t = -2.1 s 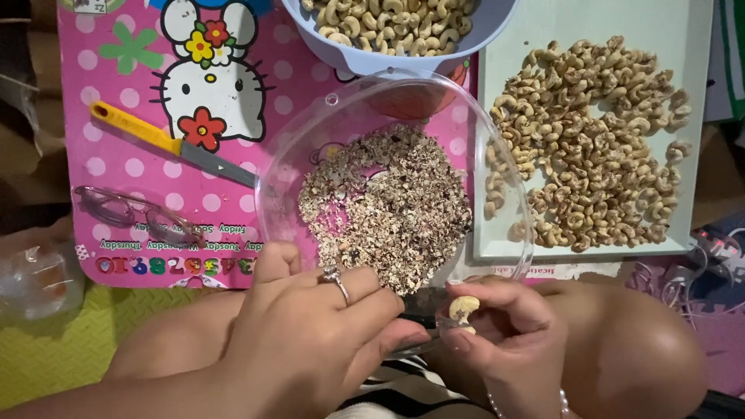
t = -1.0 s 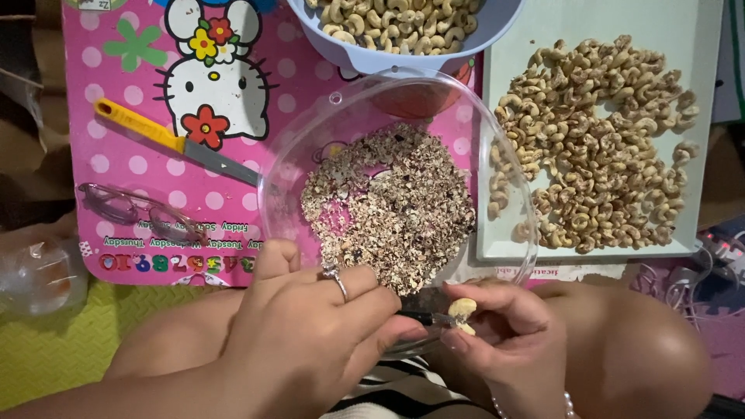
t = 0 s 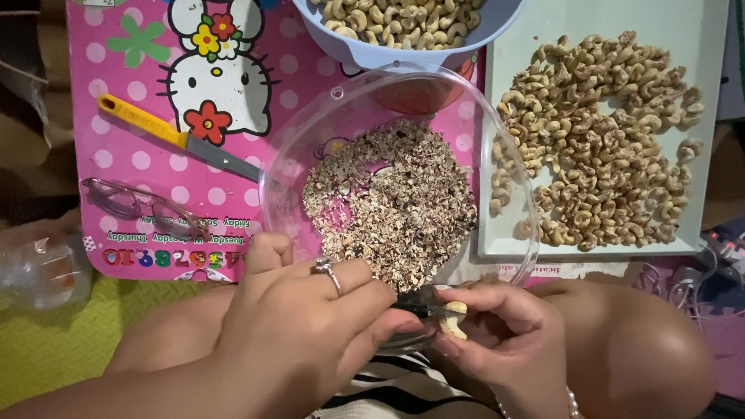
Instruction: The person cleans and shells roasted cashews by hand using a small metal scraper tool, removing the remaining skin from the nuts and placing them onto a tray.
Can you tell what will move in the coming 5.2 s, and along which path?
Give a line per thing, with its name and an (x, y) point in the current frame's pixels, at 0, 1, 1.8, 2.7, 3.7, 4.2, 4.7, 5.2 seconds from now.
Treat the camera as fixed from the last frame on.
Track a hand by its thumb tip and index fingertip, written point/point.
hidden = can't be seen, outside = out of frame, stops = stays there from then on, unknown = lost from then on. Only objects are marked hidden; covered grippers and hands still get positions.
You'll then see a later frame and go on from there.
black-handled metal scraper: (421, 311) (421, 314) (422, 306) (365, 257) (312, 172) (324, 191) (335, 207) (416, 267)
cashew nut: (453, 319) (452, 318) (464, 303) hidden hidden hidden hidden hidden
left hand: (408, 318)/(374, 312) (426, 304)/(375, 310) (414, 312)/(379, 302) (353, 272)/(355, 277) (308, 168)/(320, 194) unknown
right hand: (436, 338)/(443, 296) (435, 338)/(449, 295) (444, 331)/(457, 288) (434, 309)/(414, 292) outside (703, 212)/(714, 196) (671, 225)/(673, 211) (708, 228)/(709, 198)

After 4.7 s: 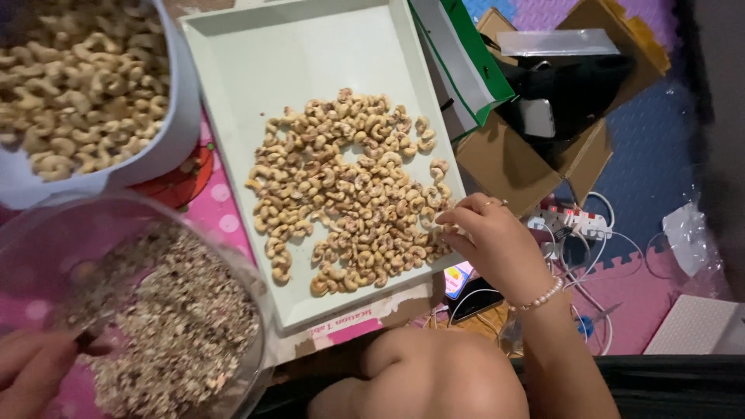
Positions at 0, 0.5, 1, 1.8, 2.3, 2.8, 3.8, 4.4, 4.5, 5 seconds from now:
black-handled metal scraper: (86, 338) (113, 401) outside outside outside outside outside outside outside outside
cashew nut: hidden hidden outside (148, 409) outside outside outside (137, 411) (152, 397) (125, 405)
left hand: (68, 349)/(104, 347) (85, 418)/outside outside outside outside outside outside outside outside outside
right hand: (446, 237)/(443, 224) (429, 246)/(417, 221) outside outside/(124, 394) outside outside outside/(108, 412) outside/(123, 394) outside/(141, 377) outside/(101, 406)

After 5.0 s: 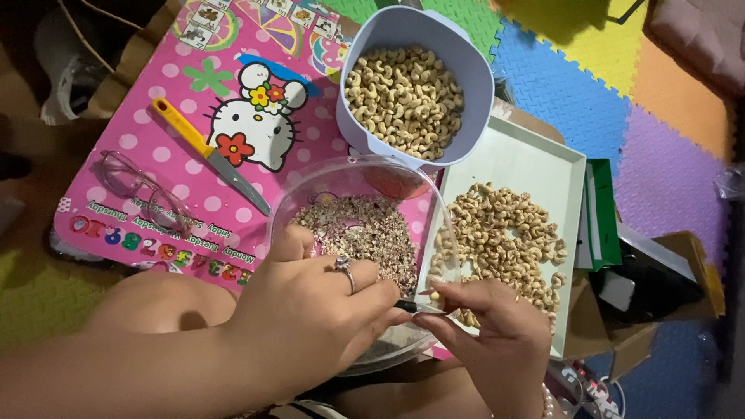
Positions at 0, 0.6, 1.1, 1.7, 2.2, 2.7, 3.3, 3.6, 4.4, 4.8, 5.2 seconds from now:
black-handled metal scraper: (409, 306) (405, 309) (405, 310) (403, 306) (404, 303) (406, 302) (404, 289) (390, 273) (400, 301) (399, 296) (401, 305)
cashew nut: (435, 296) (433, 304) (433, 305) (430, 308) (433, 311) (432, 309) (430, 305) (438, 296) (430, 296) (430, 301) (436, 300)
left hand: (404, 302)/(375, 301) (399, 304)/(367, 305) (401, 302)/(367, 308) (400, 298)/(364, 305) (402, 291)/(367, 299) (398, 290)/(374, 291) (386, 282)/(379, 273) (389, 276)/(361, 271) (395, 305)/(365, 301) (392, 298)/(361, 299) (392, 305)/(366, 303)
right hand: (418, 318)/(436, 287) (413, 323)/(435, 289) (414, 330)/(434, 292) (411, 329)/(434, 296) (416, 328)/(436, 295) (416, 327)/(434, 302) (417, 322)/(428, 294) (445, 306)/(423, 275) (435, 305)/(428, 302) (437, 319)/(434, 309) (441, 316)/(438, 309)

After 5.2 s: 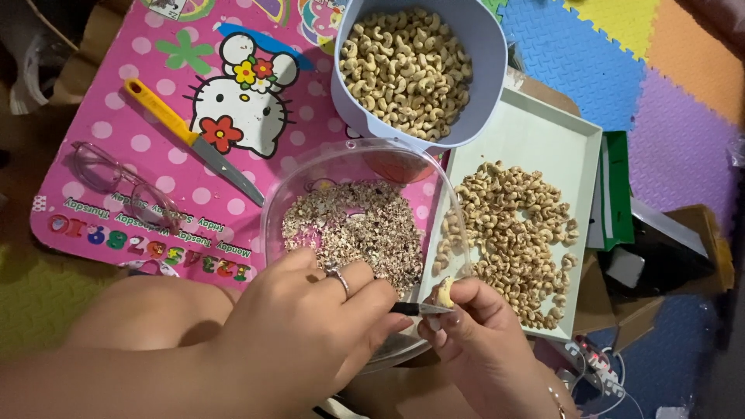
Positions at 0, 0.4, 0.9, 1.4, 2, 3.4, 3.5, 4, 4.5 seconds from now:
cashew nut: (445, 293) (443, 292) (447, 296) (443, 306) (445, 301) (448, 306) (448, 307) (444, 311) (436, 317)
left hand: (400, 309)/(371, 307) (407, 305)/(362, 310) (403, 312)/(369, 315) (405, 304)/(365, 304) (401, 306)/(365, 318) (403, 317)/(368, 319) (401, 313)/(369, 315) (402, 317)/(363, 320) (387, 302)/(361, 314)
right hand: (451, 311)/(447, 303) (448, 311)/(446, 303) (445, 307)/(443, 309) (442, 316)/(438, 311) (443, 313)/(442, 320) (446, 316)/(441, 320) (446, 318)/(442, 322) (443, 322)/(441, 328) (436, 322)/(436, 321)

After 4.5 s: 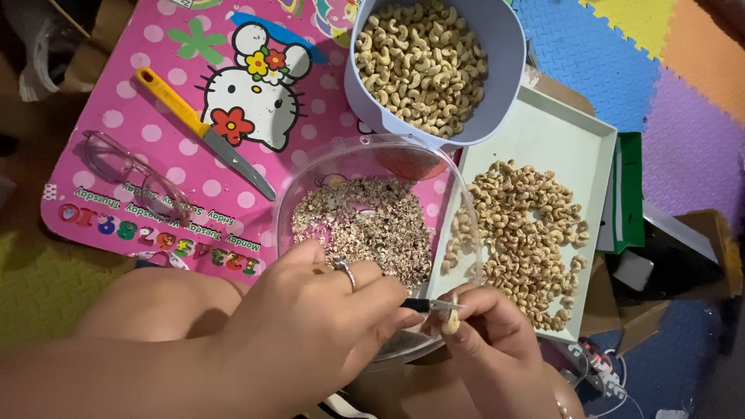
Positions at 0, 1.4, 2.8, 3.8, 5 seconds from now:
black-handled metal scraper: (419, 305) (416, 314) (430, 326) (423, 307) (332, 237)
cashew nut: (451, 319) (453, 316) (465, 327) (448, 325) hidden
left hand: (403, 303)/(377, 314) (411, 317)/(368, 320) (413, 325)/(388, 329) (407, 313)/(379, 324) (329, 246)/(330, 242)
right hand: (450, 324)/(450, 323) (454, 329)/(459, 317) (460, 334)/(459, 337) (448, 326)/(448, 330) (638, 317)/(658, 313)

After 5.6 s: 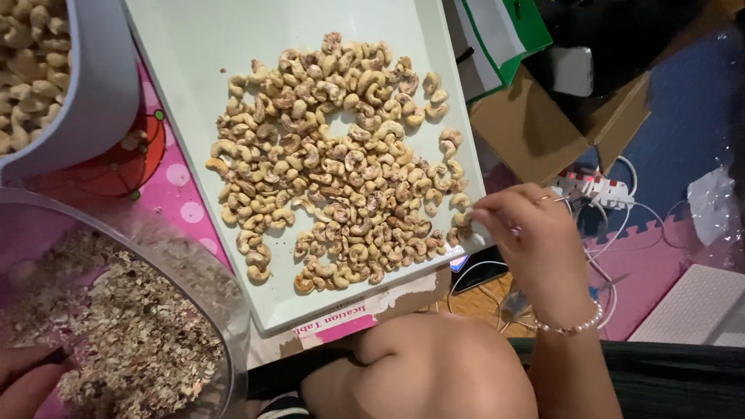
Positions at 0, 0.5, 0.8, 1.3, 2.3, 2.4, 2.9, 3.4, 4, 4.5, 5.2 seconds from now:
black-handled metal scraper: (46, 392) (58, 408) outside outside outside outside outside outside outside outside outside
right hand: (480, 214)/(479, 207) (466, 231)/(470, 234) (457, 232)/(458, 220) (454, 210)/(456, 194) outside outside outside outside outside outside outside

